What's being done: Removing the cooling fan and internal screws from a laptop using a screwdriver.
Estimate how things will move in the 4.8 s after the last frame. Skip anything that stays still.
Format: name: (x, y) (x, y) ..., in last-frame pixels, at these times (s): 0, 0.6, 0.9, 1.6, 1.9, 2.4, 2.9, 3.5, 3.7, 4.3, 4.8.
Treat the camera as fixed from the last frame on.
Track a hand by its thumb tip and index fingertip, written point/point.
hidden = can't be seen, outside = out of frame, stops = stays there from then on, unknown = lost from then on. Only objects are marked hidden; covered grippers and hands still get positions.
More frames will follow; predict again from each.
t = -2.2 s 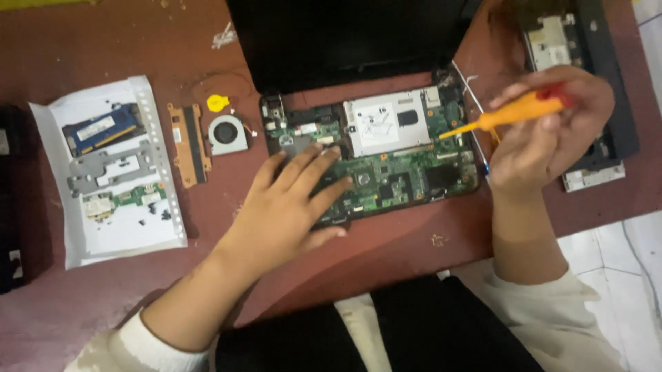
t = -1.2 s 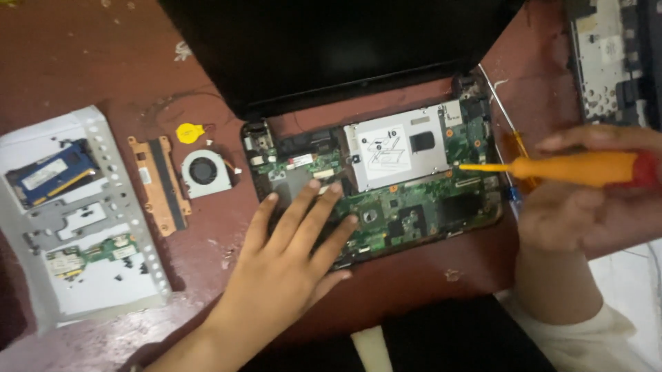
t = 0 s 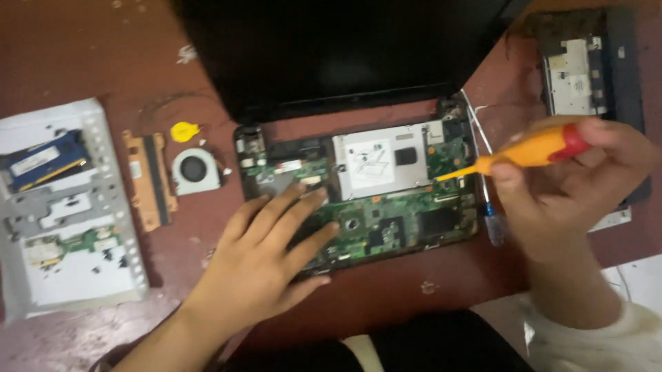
orange screwdriver with red cap: (520, 154) (534, 178) (524, 191) (532, 189) (531, 188) (534, 184) (521, 166) (534, 165) (544, 172) (537, 165) (530, 170)
left hand: (329, 277)/(333, 228) (338, 267)/(339, 214) (333, 265)/(337, 212) (337, 264)/(337, 212) (337, 262)/(337, 212) (336, 267)/(337, 214) (336, 280)/(335, 227) (338, 279)/(338, 226) (336, 277)/(338, 227) (343, 277)/(339, 225) (349, 297)/(371, 274)
right hand: (498, 160)/(584, 134) (557, 237)/(552, 163) (593, 215)/(545, 194) (591, 220)/(577, 165) (585, 221)/(559, 179) (579, 225)/(574, 165) (542, 172)/(581, 143) (557, 164)/(591, 130) (569, 171)/(595, 143) (547, 176)/(597, 138) (548, 180)/(596, 149)

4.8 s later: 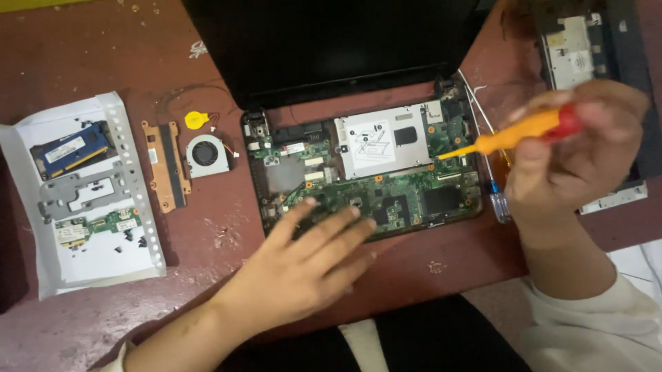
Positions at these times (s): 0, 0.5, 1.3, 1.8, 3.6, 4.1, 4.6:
orange screwdriver with red cap: (517, 134) (525, 129) (482, 136) (516, 111) (528, 113) (524, 132) (498, 146)
left hand: (351, 274)/(372, 251) (344, 299)/(361, 289) (342, 305)/(343, 283) (345, 299)/(350, 272) (230, 237)/(220, 213) (350, 223)/(333, 182) (316, 206)/(318, 171)
right hand: (536, 143)/(578, 107) (560, 133)/(590, 80) (496, 136)/(500, 106) (535, 101)/(572, 45) (562, 112)/(546, 109) (504, 139)/(505, 117) (465, 182)/(460, 141)

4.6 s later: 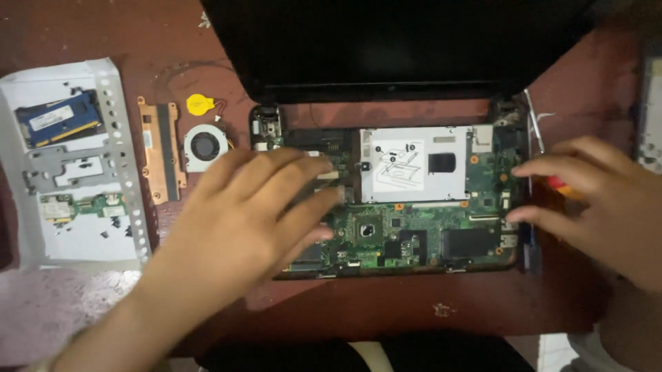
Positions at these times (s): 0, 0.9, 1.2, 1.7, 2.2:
orange screwdriver with red cap: (564, 187) (540, 199) (544, 198) (553, 195) (544, 184)
silver hard drive caddy with white label: (415, 164) (441, 150) (439, 147) (426, 156) (427, 165)
left hand: (331, 232)/(340, 192) (428, 248)/(482, 178) (436, 244)/(475, 174) (369, 175)/(386, 139) (401, 165)/(450, 163)
right hand: (510, 220)/(516, 169) (510, 215)/(503, 180) (513, 209)/(510, 178) (510, 210)/(510, 177) (505, 204)/(502, 174)

